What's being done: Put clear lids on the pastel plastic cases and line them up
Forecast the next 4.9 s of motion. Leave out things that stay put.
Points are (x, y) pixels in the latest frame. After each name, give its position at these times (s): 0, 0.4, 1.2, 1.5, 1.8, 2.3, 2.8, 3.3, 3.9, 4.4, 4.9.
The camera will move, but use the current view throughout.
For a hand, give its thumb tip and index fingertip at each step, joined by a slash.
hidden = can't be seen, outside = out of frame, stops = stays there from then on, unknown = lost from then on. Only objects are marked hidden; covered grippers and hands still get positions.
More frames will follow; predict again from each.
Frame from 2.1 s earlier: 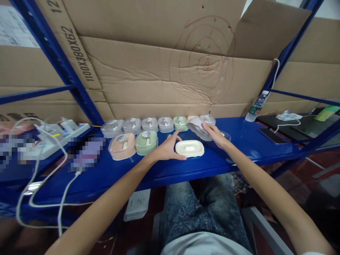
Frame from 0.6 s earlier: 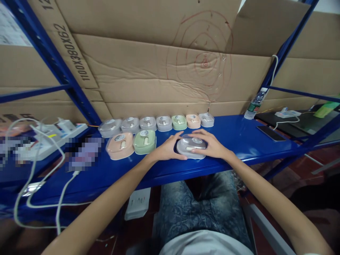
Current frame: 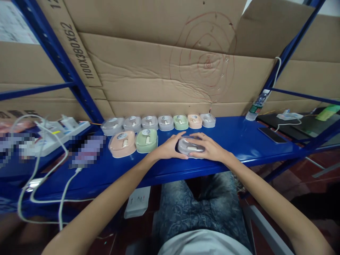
lavender plastic case: (190, 148) (190, 148) (192, 139) (197, 140) (210, 140) (220, 142) (231, 139) (258, 135) (265, 133) stops
peach plastic case: (123, 144) (123, 144) (126, 141) (151, 142) (169, 144) (179, 144) (194, 142) (222, 136) (231, 134) stops
green plastic case: (147, 140) (147, 140) (151, 141) (173, 143) (191, 144) (200, 145) (212, 142) (240, 138) (251, 136) stops
clear oval lid: (191, 145) (191, 145) (192, 137) (197, 137) (210, 138) (220, 140) (231, 137) (257, 133) (265, 131) stops
left hand: (189, 159)/(188, 132) (188, 159)/(188, 132) (148, 149)/(144, 136) (172, 154)/(168, 137) (190, 157)/(187, 137) (190, 163)/(190, 143) (205, 162)/(207, 143) (234, 151)/(237, 136) (241, 145)/(246, 134) (242, 143)/(247, 132) (244, 143)/(246, 131)
right hand: (190, 156)/(184, 140) (189, 156)/(184, 140) (190, 143)/(193, 132) (194, 144)/(198, 133) (206, 145)/(209, 134) (207, 158)/(211, 139) (214, 157)/(214, 140) (243, 148)/(244, 137) (254, 145)/(256, 135) (256, 144)/(258, 134) (258, 139)/(263, 130)

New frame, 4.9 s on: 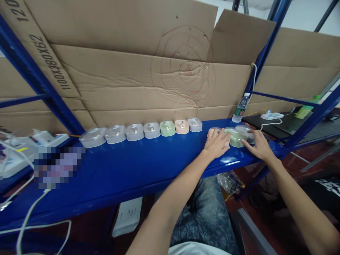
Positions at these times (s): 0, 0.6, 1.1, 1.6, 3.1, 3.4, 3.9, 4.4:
lavender plastic case: (195, 125) (194, 124) (195, 136) (171, 155) (176, 140) (172, 151) (170, 155) (173, 156)
clear oval lid: (195, 122) (193, 122) (194, 133) (169, 153) (191, 142) (191, 142) (191, 142) (187, 141)
left hand: (228, 146)/(230, 133) (174, 140)/(173, 136) (166, 135)/(167, 134) (169, 167)/(169, 142) stops
right hand: (242, 140)/(246, 131) (192, 132)/(196, 121) (189, 144)/(193, 137) (172, 167)/(169, 149) (178, 143)/(177, 138) (173, 153)/(173, 143) (171, 166)/(168, 148) (183, 149)/(182, 133)

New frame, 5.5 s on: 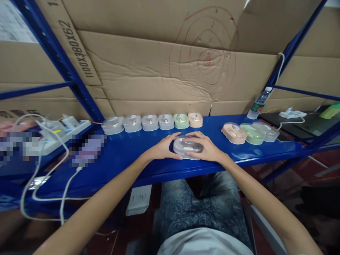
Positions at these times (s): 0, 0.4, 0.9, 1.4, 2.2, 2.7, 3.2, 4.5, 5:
lavender plastic case: (188, 148) (188, 149) (188, 149) (217, 114) (225, 117) (236, 118) (245, 119) stops
peach plastic case: (195, 120) (195, 120) (195, 120) (195, 120) (195, 120) (195, 120) (195, 120) (184, 147) (185, 147)
clear oval lid: (188, 145) (188, 146) (188, 147) (217, 112) (225, 115) (237, 116) (245, 117) stops
clear oval lid: (195, 117) (195, 117) (195, 117) (195, 117) (195, 117) (195, 117) (195, 117) (190, 135) (203, 129)
left hand: (182, 160)/(182, 133) (183, 159)/(185, 138) (183, 160)/(185, 139) (182, 149)/(182, 131) (183, 149)/(184, 137) (183, 147)/(184, 138) (183, 146)/(183, 139) (184, 156)/(181, 129) (184, 158)/(183, 134)
right hand: (186, 155)/(182, 141) (188, 158)/(183, 143) (188, 162)/(183, 142) (213, 122)/(215, 108) (222, 123)/(230, 116) (231, 117)/(240, 114) (216, 115)/(222, 109) (190, 141)/(188, 129) (201, 132)/(204, 124)

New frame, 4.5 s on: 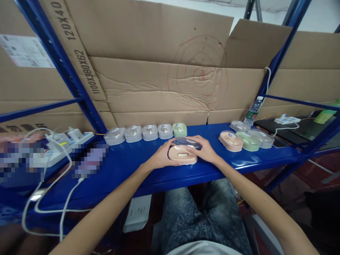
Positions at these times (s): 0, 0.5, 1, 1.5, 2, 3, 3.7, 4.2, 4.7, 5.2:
peach plastic case: (182, 155) (183, 155) (181, 154) (185, 147) (190, 142) (181, 153) stops
clear oval lid: (187, 143) (200, 137) (203, 138) (203, 138) (203, 138) (203, 138) (197, 134) (183, 150) stops
right hand: (187, 149)/(185, 138) (198, 140)/(201, 132) (182, 165)/(178, 150) (188, 148)/(187, 141) (193, 145)/(192, 138) (184, 163)/(178, 153) (199, 138)/(197, 131) (186, 160)/(178, 148) stops

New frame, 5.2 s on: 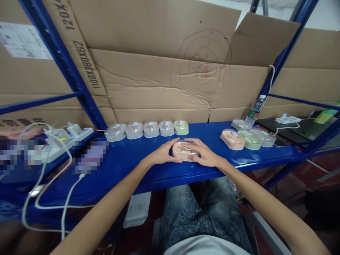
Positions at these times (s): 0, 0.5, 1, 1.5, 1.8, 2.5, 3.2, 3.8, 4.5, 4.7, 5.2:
peach plastic case: (185, 152) (188, 151) (216, 114) (224, 123) (225, 123) (230, 125) (232, 126) stops
green plastic case: (181, 127) (181, 127) (181, 127) (181, 127) (181, 127) (181, 127) (187, 133) (187, 151) (187, 152) (185, 152) (193, 137)
clear oval lid: (185, 149) (187, 149) (216, 112) (224, 121) (225, 121) (230, 123) (233, 123) stops
clear oval lid: (181, 125) (181, 125) (181, 125) (181, 125) (181, 125) (181, 125) (187, 130) (189, 147) (203, 135) stops
left hand: (182, 162)/(181, 137) (182, 160)/(181, 137) (173, 139)/(179, 137) (173, 140)/(179, 141) (175, 141)/(179, 141) (177, 142)/(181, 142) (175, 143)/(173, 136) (184, 162)/(181, 136) (183, 164)/(181, 136) (182, 163)/(181, 136) (183, 163)/(180, 132)
right hand: (188, 157)/(180, 146) (190, 164)/(183, 146) (215, 120)/(216, 110) (223, 126)/(229, 121) (224, 124)/(231, 121) (226, 124)/(234, 121) (184, 141)/(189, 132) (189, 150)/(187, 138) (191, 149)/(189, 136) (184, 164)/(180, 145) (197, 135)/(193, 137)

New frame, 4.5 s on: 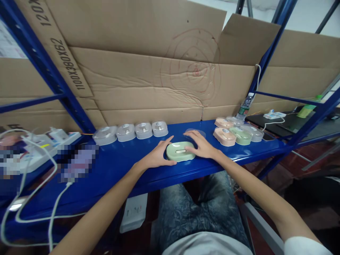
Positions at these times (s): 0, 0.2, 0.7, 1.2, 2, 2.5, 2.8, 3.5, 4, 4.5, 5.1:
green plastic case: (181, 152) (178, 152) (185, 137) (179, 150) (181, 152) (180, 152) (179, 152) (180, 153) (188, 137) (206, 123) (207, 125)
clear oval lid: (195, 134) (196, 135) (196, 135) (196, 135) (194, 134) (180, 147) (179, 149) (180, 150) (188, 134) (206, 121) (207, 123)
left hand: (177, 164)/(174, 136) (176, 163)/(174, 136) (177, 163)/(172, 133) (177, 163)/(171, 134) (177, 161)/(175, 136) (176, 162)/(173, 135) (176, 162)/(174, 136) (176, 162)/(177, 140) (176, 155)/(172, 134) (174, 151)/(172, 135) (162, 138)/(157, 127)
right hand: (184, 149)/(182, 135) (177, 163)/(173, 145) (189, 134)/(186, 137) (179, 158)/(178, 143) (191, 140)/(192, 129) (182, 154)/(177, 141) (181, 158)/(175, 146) (183, 161)/(176, 147) (187, 142)/(188, 132) (204, 126)/(209, 122) (206, 126)/(211, 124)

